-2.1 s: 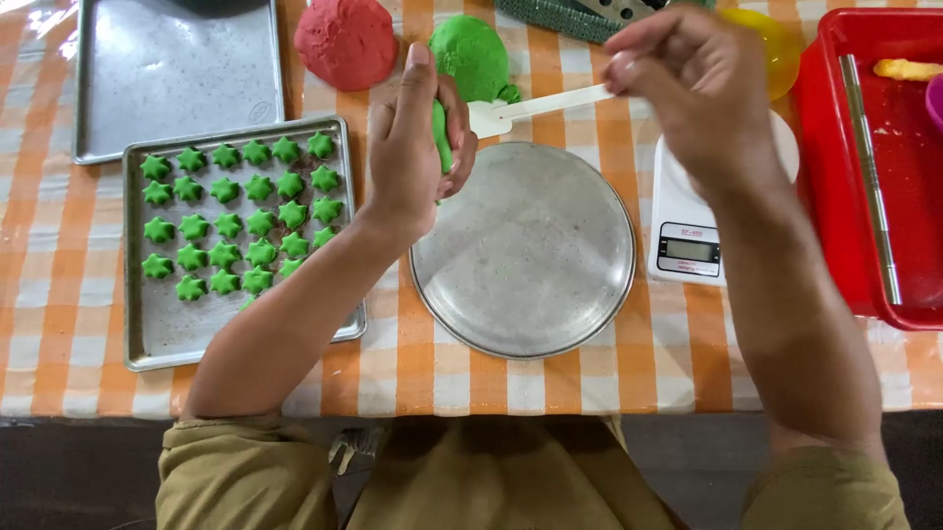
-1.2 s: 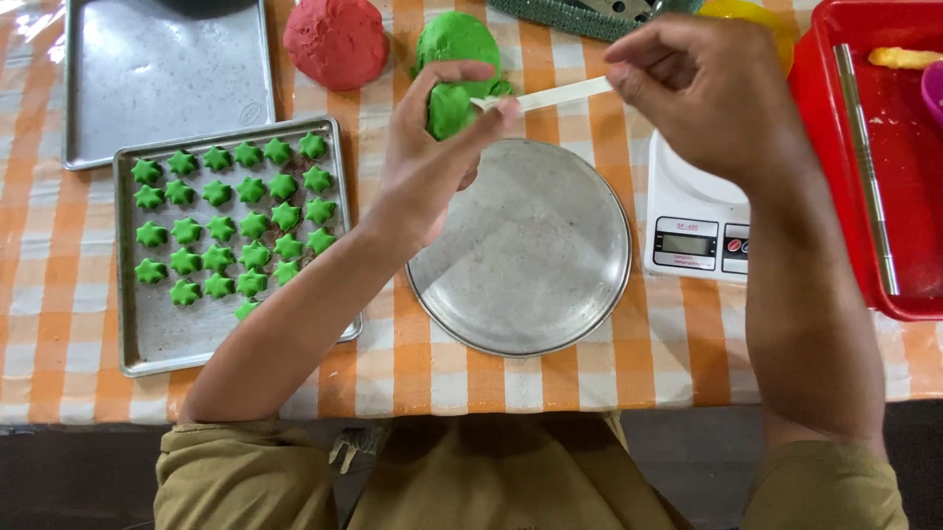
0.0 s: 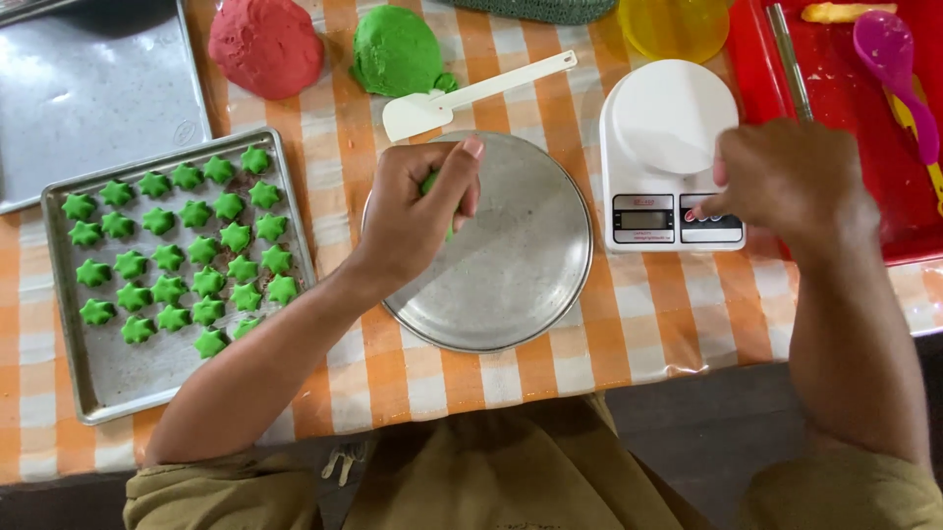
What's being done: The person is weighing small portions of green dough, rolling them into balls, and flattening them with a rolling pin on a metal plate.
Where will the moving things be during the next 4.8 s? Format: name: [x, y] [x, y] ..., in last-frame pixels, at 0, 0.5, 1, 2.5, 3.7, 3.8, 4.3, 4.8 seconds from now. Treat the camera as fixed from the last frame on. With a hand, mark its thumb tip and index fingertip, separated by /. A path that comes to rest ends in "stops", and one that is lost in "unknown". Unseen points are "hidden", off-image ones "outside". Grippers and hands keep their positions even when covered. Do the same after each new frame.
large green dough portion: [436, 188] [442, 180] [443, 177] [699, 99] [677, 114] stops
left hand: [477, 141]/[465, 219] [483, 146]/[480, 191] [497, 152]/[482, 206] [482, 161]/[491, 138] [410, 283]/[416, 187] [409, 286]/[421, 183] [406, 273]/[426, 184] [409, 294]/[434, 177]
right hand: [691, 219]/[735, 190] [681, 216]/[720, 195] [533, 200]/[559, 208] [677, 126]/[691, 70] [546, 137]/[544, 156] [514, 273]/[504, 244] [448, 368]/[425, 277] [642, 40]/[658, 74]

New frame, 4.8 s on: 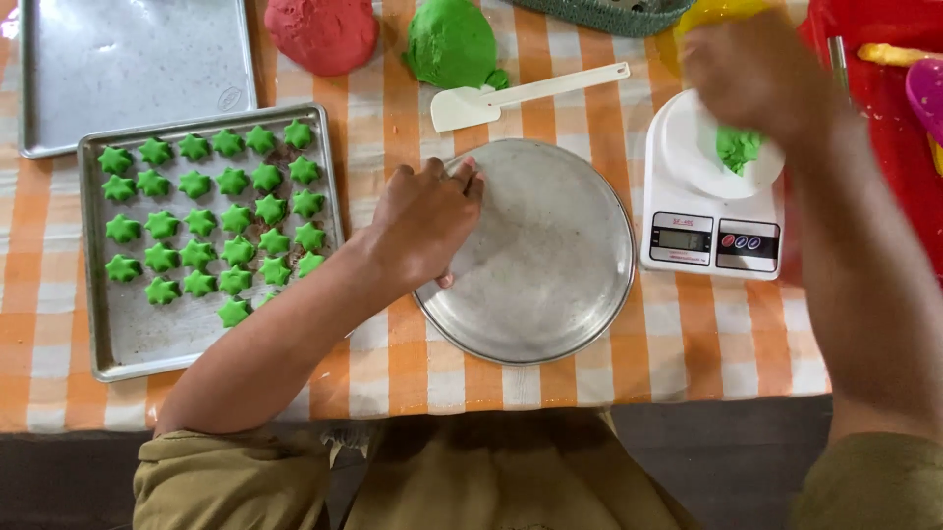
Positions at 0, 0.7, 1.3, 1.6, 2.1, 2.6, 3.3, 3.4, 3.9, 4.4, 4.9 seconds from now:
left hand: [438, 285]/[478, 172] [445, 258]/[477, 175] [441, 289]/[469, 183] [422, 243]/[466, 176] [424, 220]/[467, 169] [420, 213]/[460, 178] [425, 251]/[480, 146] [417, 230]/[479, 145] [412, 229]/[475, 146] [414, 222]/[476, 149] [414, 216]/[470, 152]
right hand: [705, 58]/[716, 95] [551, 274]/[527, 250] [487, 298]/[481, 197] [482, 388]/[447, 323] [496, 405]/[474, 307] [496, 378]/[454, 305] [486, 271]/[476, 188] [493, 340]/[494, 247] [501, 327]/[527, 230] [496, 459]/[492, 329] [488, 426]/[457, 319]

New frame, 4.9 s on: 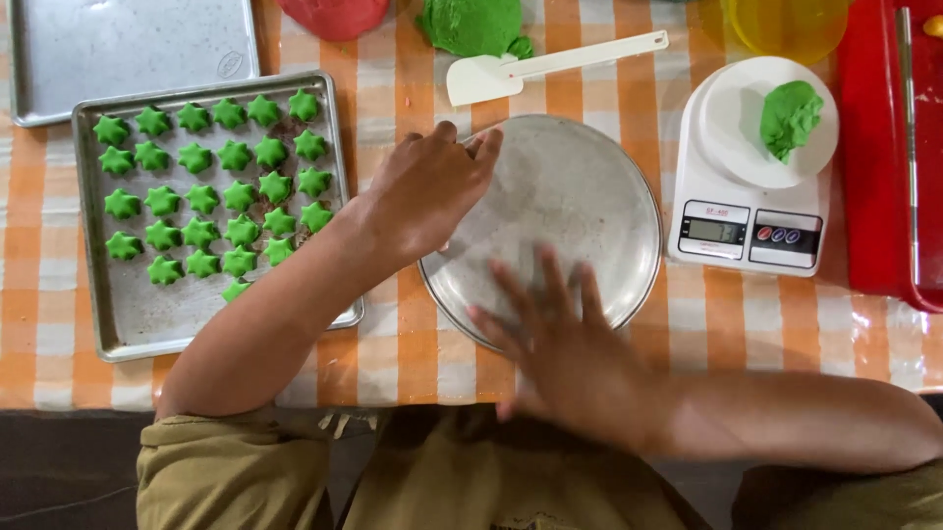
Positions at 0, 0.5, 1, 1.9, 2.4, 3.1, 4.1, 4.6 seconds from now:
left hand: [427, 198]/[489, 130] [432, 209]/[489, 130] [426, 198]/[489, 137] [436, 190]/[491, 135] [436, 199]/[493, 136] [429, 214]/[489, 135] [429, 192]/[492, 124] [431, 230]/[489, 132]
right hand: [499, 418]/[471, 309] [489, 322]/[444, 246] [534, 346]/[566, 233] [511, 471]/[504, 354] [513, 436]/[482, 402] [516, 362]/[470, 320] [506, 270]/[538, 168] [503, 290]/[524, 197]

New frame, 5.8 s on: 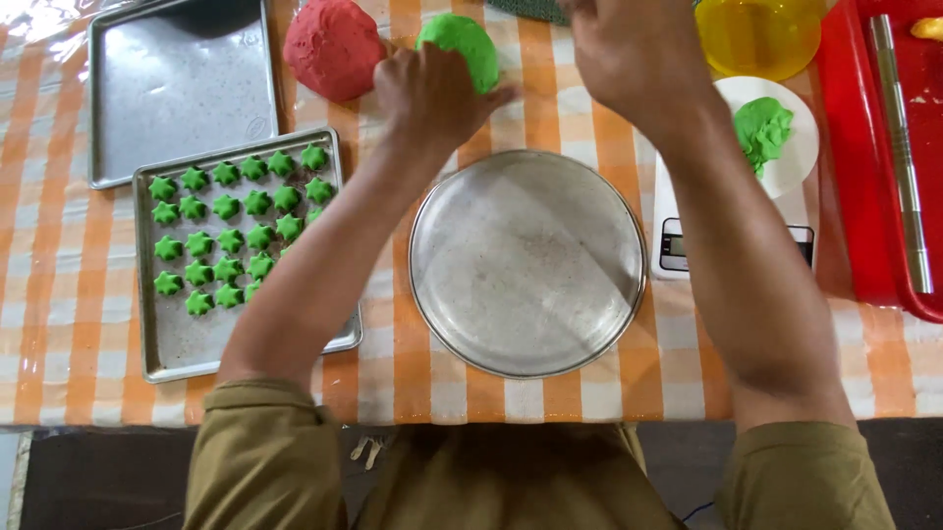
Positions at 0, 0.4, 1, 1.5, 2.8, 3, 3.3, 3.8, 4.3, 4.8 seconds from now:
small green dough piece: hidden hidden hidden hidden [409, 58] [426, 57] [470, 77] [794, 127] [714, 143] [729, 154]
white plastic spatula: hidden hidden [563, 72] [512, 100] [523, 106] stops
left hand: [522, 93]/[439, 109] [506, 68]/[466, 85] [442, 99]/[443, 97] [437, 118]/[439, 138] [410, 61]/[403, 53] [423, 69]/[418, 43] [470, 90]/[479, 59] [532, 142]/[550, 100] [526, 144]/[542, 108] [516, 134]/[534, 102]

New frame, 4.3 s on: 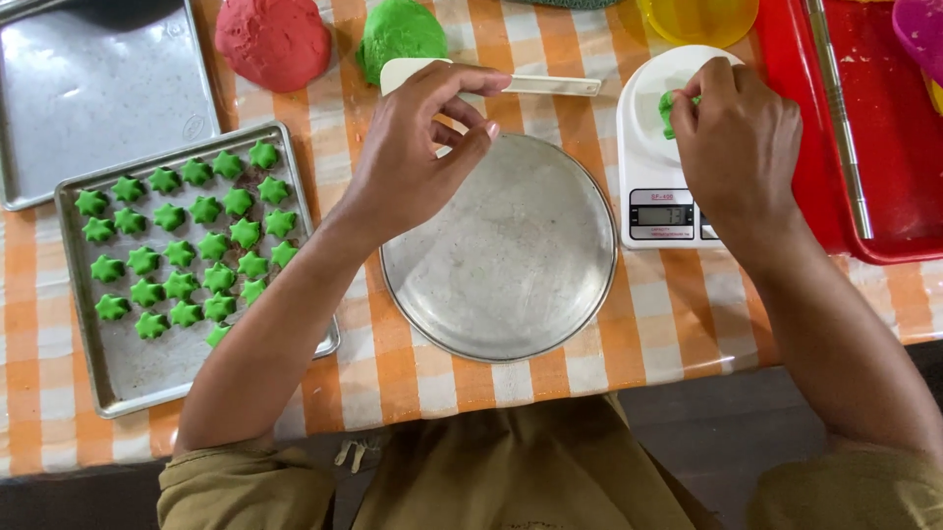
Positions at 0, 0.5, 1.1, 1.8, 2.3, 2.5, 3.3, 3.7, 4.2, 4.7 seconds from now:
tiny green dough scrap: hidden hidden hidden hidden [460, 81] [519, 88] [760, 116] [733, 133] stops
white plastic spatula: [508, 84] [508, 84] [508, 84] [488, 76] outside [525, 37] [529, 76] stops
left hand: [494, 125]/[508, 85] [483, 115]/[499, 79] [482, 110]/[494, 76] [400, 105]/[379, 121] [421, 98]/[451, 96] [451, 84]/[454, 96] [490, 111]/[492, 60] [432, 73]/[428, 41] [429, 68]/[428, 46] [419, 58]/[415, 43]
right hand: [682, 93]/[702, 100] [742, 32]/[759, 63] [743, 39]/[762, 70] [517, 103]/[522, 77] [524, 13]/[543, 15] [522, 46]/[536, 28] [753, 122]/[763, 107] [821, 75]/[828, 62] [813, 72]/[819, 65] [751, 94]/[775, 69]

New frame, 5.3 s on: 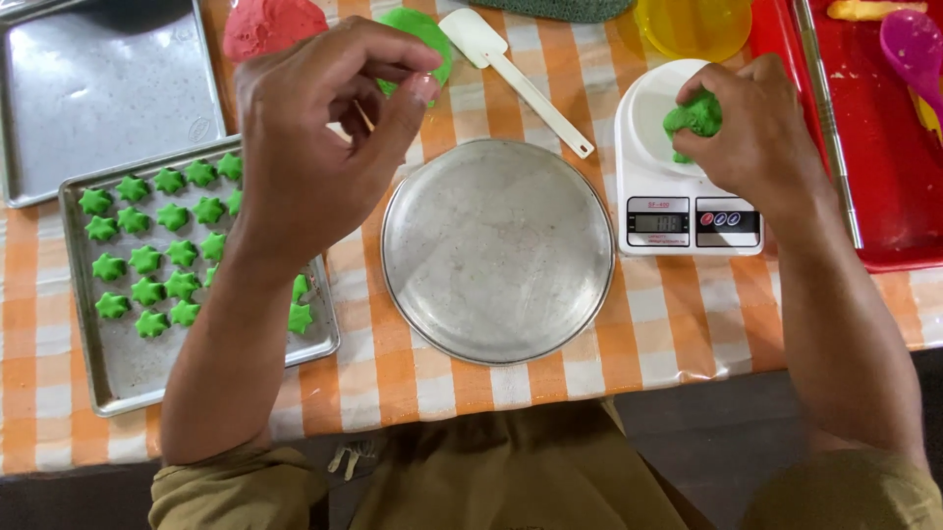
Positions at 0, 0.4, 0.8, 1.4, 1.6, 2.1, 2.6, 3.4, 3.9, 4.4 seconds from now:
large green dough portion: [698, 118] [523, 111] [402, 111] [481, 61] [520, 58] [435, 97] [511, 150] [457, 147] [576, 72] [477, 116]
left hand: [426, 71]/[431, 74] [498, 107]/[470, 21] [413, 39]/[432, 81] [503, 86]/outside [489, 73]/outside [400, 22]/[427, 27] [512, 112]/[537, 76] [408, 94]/[432, 14] [442, 55]/[483, 13] [504, 78]/[537, 33]
right hand: [679, 143]/[686, 99] [515, 155]/[515, 76] [452, 75]/[449, 29] [496, 20]/outside [484, 16]/[460, 5] [432, 151]/outside [555, 61]/[508, 31] [459, 179]/[423, 36] [590, 57]/[595, 58] [570, 26]/[564, 42]

